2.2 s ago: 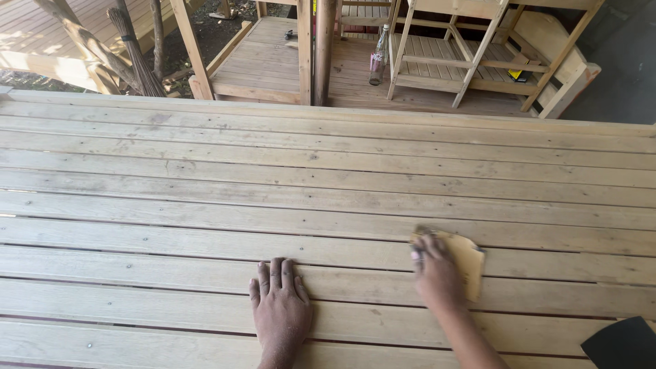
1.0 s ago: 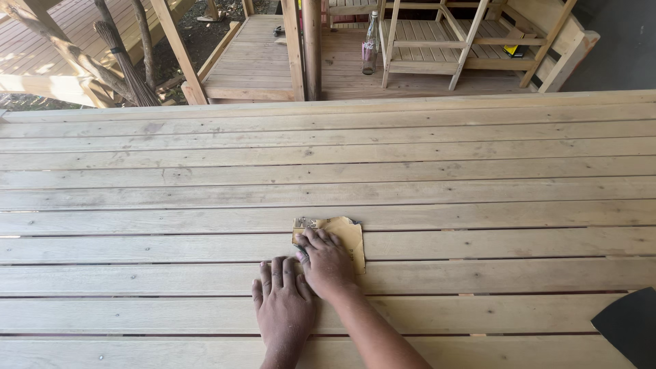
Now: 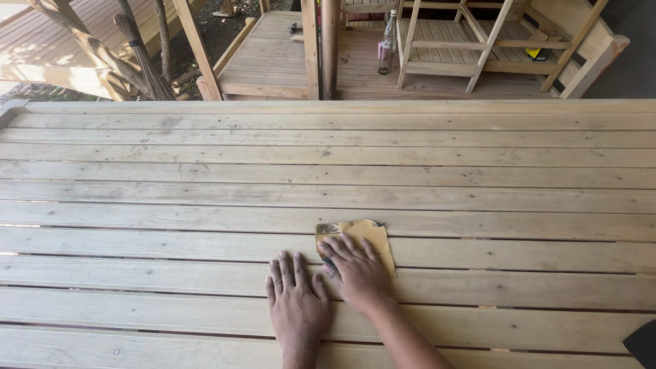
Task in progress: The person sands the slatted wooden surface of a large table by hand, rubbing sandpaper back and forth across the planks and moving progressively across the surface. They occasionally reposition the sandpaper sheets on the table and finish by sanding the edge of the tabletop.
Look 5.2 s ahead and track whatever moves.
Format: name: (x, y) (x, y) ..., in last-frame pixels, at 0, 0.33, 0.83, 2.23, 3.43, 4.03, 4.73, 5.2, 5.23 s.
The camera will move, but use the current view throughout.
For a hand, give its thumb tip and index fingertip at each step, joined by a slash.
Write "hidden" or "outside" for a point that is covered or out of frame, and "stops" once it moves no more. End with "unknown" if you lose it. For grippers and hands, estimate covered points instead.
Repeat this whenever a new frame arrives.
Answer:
tan-backed sandpaper sheet: (356, 247) (425, 249) (422, 260) (329, 254) (397, 249) (355, 245) (387, 252) (380, 251) (373, 254)
left hand: (315, 275)/(293, 253) (315, 275)/(294, 252) (312, 272)/(293, 252) (272, 282)/(252, 262) (269, 281)/(250, 261) (266, 281)/(247, 260) (288, 274)/(272, 254) stops
right hand: (328, 265)/(325, 242) (391, 253)/(391, 232) (392, 265)/(385, 247) (299, 272)/(294, 263) (375, 268)/(374, 246) (336, 269)/(338, 246) (373, 274)/(373, 243) (372, 269)/(365, 252) (357, 273)/(351, 256)

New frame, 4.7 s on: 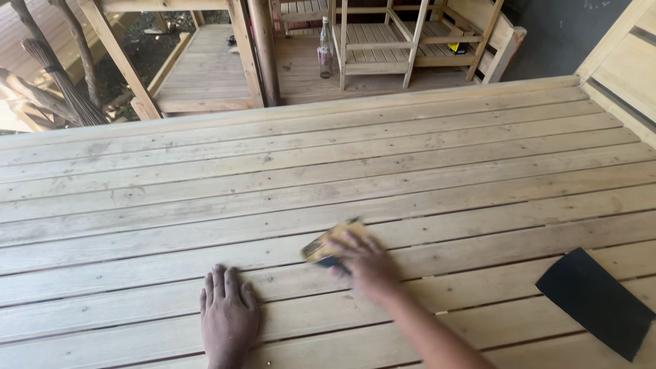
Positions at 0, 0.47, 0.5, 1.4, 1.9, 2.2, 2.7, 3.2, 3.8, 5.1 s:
tan-backed sandpaper sheet: (339, 246) (334, 246) (328, 250) (359, 257) (335, 268) (414, 253) (360, 289) (349, 291) (388, 287) (262, 306)
left hand: (244, 285)/(226, 267) (249, 283)/(230, 268) (249, 284)/(230, 269) (242, 291)/(232, 269) (258, 314)/(238, 294) (257, 314)/(237, 293) (258, 313)/(238, 292) (258, 314)/(237, 292) (259, 314)/(237, 294) (231, 322)/(211, 299)
right hand: (329, 270)/(326, 240) (328, 265)/(321, 250) (314, 272)/(308, 256) (347, 277)/(339, 262) (311, 284)/(310, 265) (403, 259)/(404, 243) (347, 310)/(342, 286) (342, 304)/(344, 285) (376, 296)/(380, 277) (229, 315)/(239, 314)

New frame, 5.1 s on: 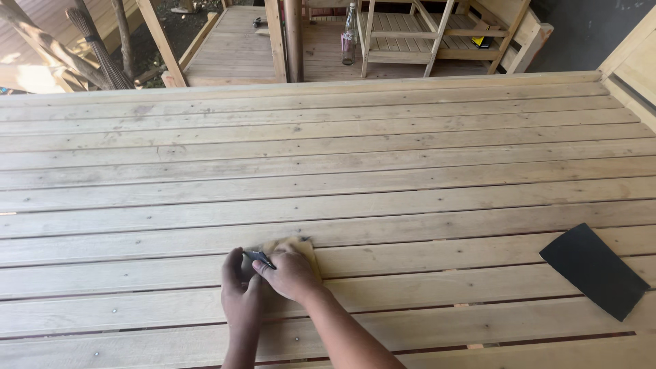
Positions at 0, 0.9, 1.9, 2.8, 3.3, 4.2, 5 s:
tan-backed sandpaper sheet: (284, 260) (289, 262) (314, 254) (333, 250) (337, 248) (360, 259) (331, 240)
left hand: (257, 270)/(238, 251) (329, 274)/(326, 253) (341, 257)/(340, 242) (360, 246)/(356, 233) (364, 238)/(358, 228) (391, 254)/(382, 238) (356, 240)/(352, 227)
right hand: (255, 264)/(262, 266) (442, 270)/(452, 244) (436, 269)/(445, 239) (421, 266)/(430, 231) (421, 267)/(430, 232) (419, 264)/(427, 231) (435, 256)/(454, 233)

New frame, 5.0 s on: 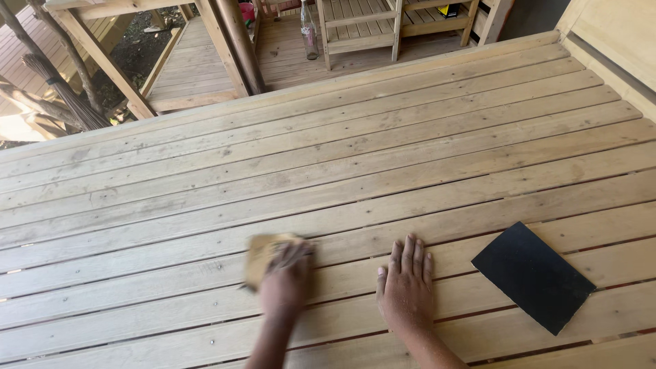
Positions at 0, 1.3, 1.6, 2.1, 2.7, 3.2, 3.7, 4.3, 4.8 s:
tan-backed sandpaper sheet: (277, 262) (359, 242) (306, 253) (321, 238) (331, 237) (341, 248) (340, 248) (335, 246) (327, 266)
left hand: (302, 258)/(300, 244) (389, 264)/(392, 249) (337, 273)/(342, 257) (341, 270)/(347, 253) (355, 266)/(361, 258) (372, 267)/(373, 252) (374, 248)/(370, 230) (368, 245)/(363, 227) (362, 263)/(356, 244)
right hand: (381, 267)/(401, 240) (401, 269)/(414, 234) stops

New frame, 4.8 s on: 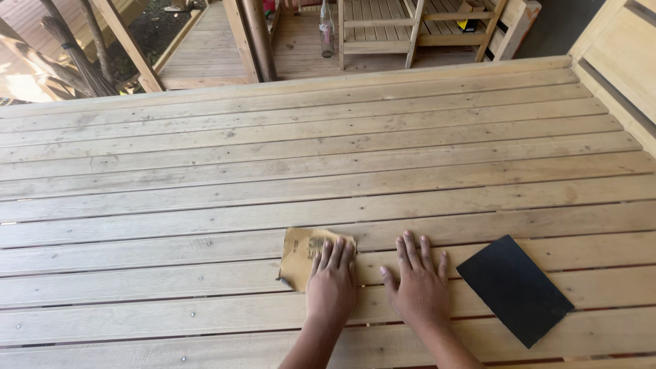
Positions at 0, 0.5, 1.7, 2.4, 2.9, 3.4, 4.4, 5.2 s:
tan-backed sandpaper sheet: (315, 258) (315, 263) (280, 245) (285, 252) (321, 260) (378, 249) (309, 262) (299, 257)
left hand: (350, 259)/(346, 240) (351, 267)/(346, 247) (309, 240)/(306, 225) (313, 249)/(313, 235) (354, 272)/(353, 253) (331, 261)/(327, 246) (248, 286)/(241, 263) (207, 309)/(211, 287)
right hand: (384, 268)/(402, 236) (387, 265)/(405, 233) (345, 278)/(369, 243) (342, 269)/(361, 236) (351, 282)/(377, 235) (388, 261)/(388, 249) (278, 273)/(289, 249) (270, 277)/(275, 256)

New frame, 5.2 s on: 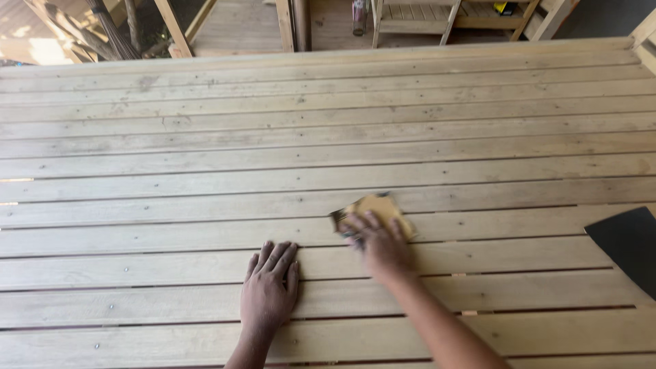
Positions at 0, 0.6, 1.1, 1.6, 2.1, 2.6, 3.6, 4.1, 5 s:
tan-backed sandpaper sheet: (373, 220) (439, 228) (411, 230) (322, 231) (359, 242) (393, 239) (322, 235) (478, 252) (432, 232)
left hand: (292, 264)/(290, 245) (295, 261)/(294, 244) (294, 261)/(293, 243) (289, 259)/(285, 241) (289, 259)/(285, 243) (292, 261)/(287, 245) (282, 261)/(275, 239) (280, 260)/(274, 240) (277, 259)/(272, 242)
right hand: (347, 237)/(345, 220) (404, 231)/(403, 213) (396, 226)/(389, 211) (291, 240)/(288, 222) (322, 250)/(321, 234) (366, 254)/(362, 240) (298, 260)/(305, 255) (443, 250)/(443, 233) (419, 240)/(422, 218)

